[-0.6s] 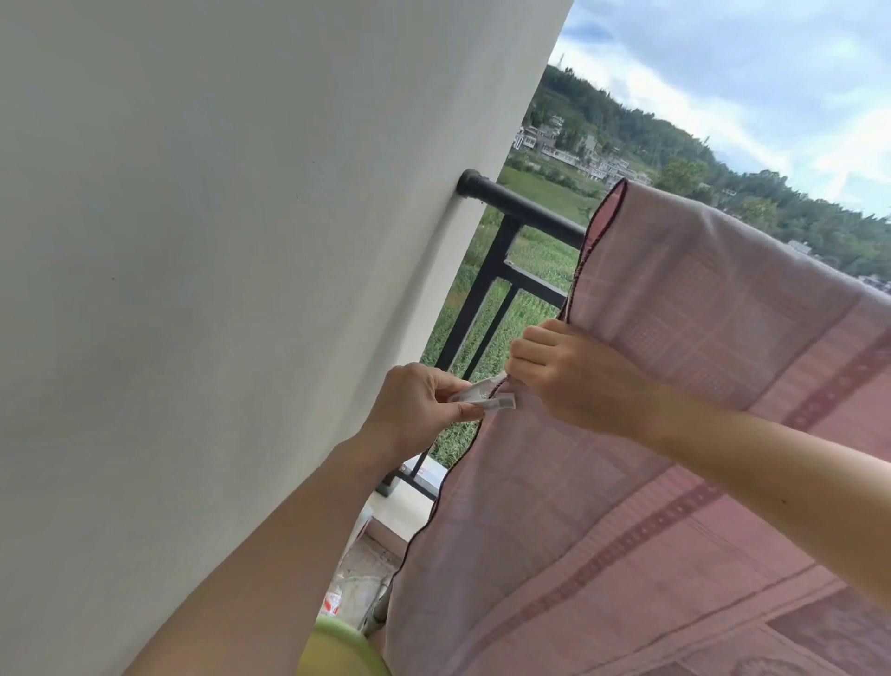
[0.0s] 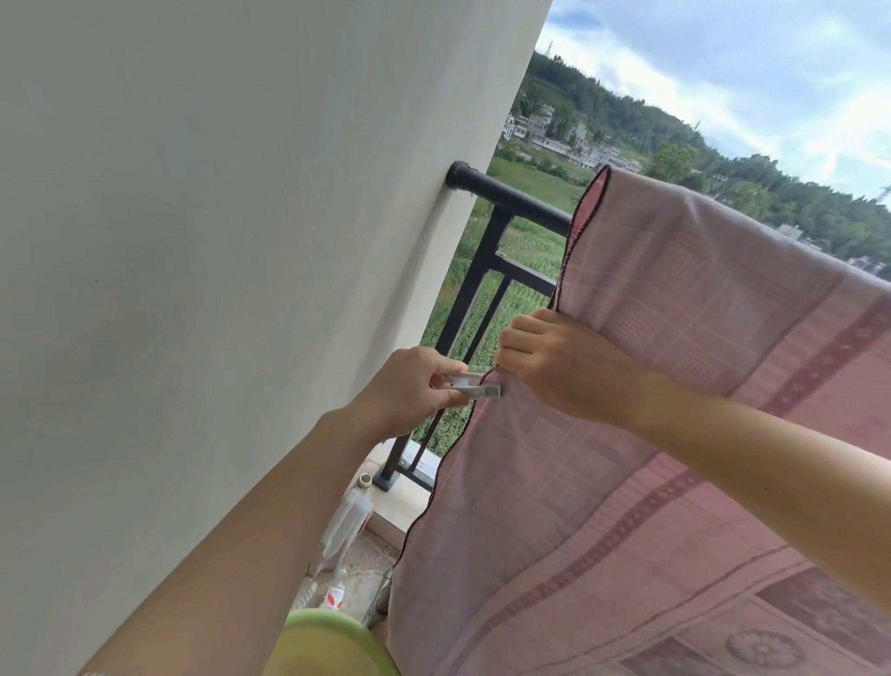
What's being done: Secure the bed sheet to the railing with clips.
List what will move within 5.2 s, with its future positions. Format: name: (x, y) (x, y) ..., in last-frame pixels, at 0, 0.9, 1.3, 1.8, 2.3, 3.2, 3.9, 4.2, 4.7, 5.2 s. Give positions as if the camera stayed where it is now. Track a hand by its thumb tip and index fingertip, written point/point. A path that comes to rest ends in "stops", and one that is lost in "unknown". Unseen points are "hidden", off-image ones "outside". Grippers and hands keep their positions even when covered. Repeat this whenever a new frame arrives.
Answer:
left hand: (473, 395)/(468, 364) (642, 595)/(648, 571) outside outside unknown
right hand: (519, 361)/(512, 370) (746, 647)/(737, 590) outside outside unknown

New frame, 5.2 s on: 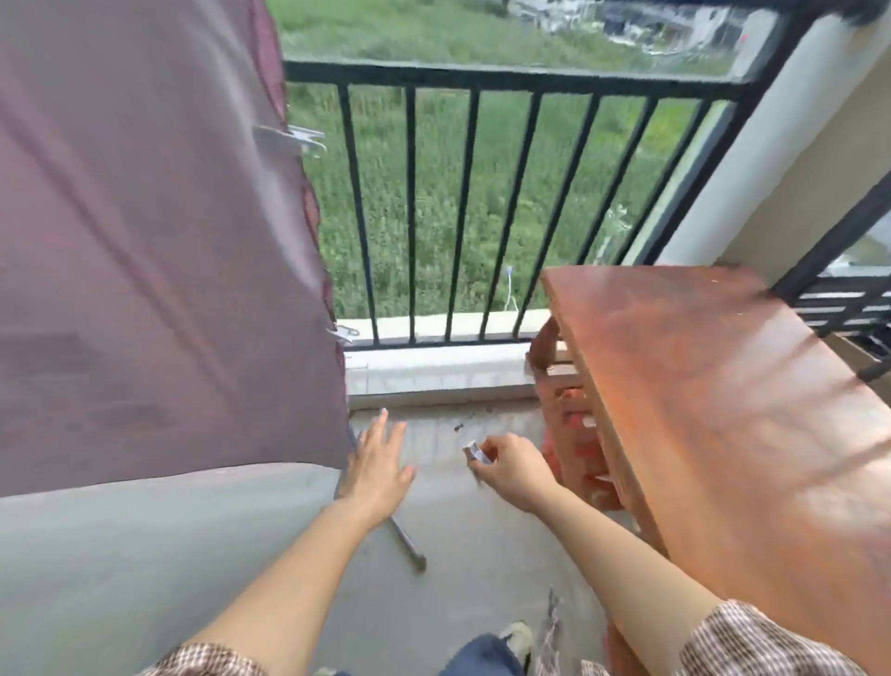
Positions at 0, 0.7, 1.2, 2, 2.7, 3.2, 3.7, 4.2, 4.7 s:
grey plastic clothes clip: (476, 454) outside outside outside outside outside outside outside outside
left hand: (413, 457)/(401, 415) outside outside unknown
right hand: (471, 457)/(488, 474) outside outside outside outside outside outside outside outside

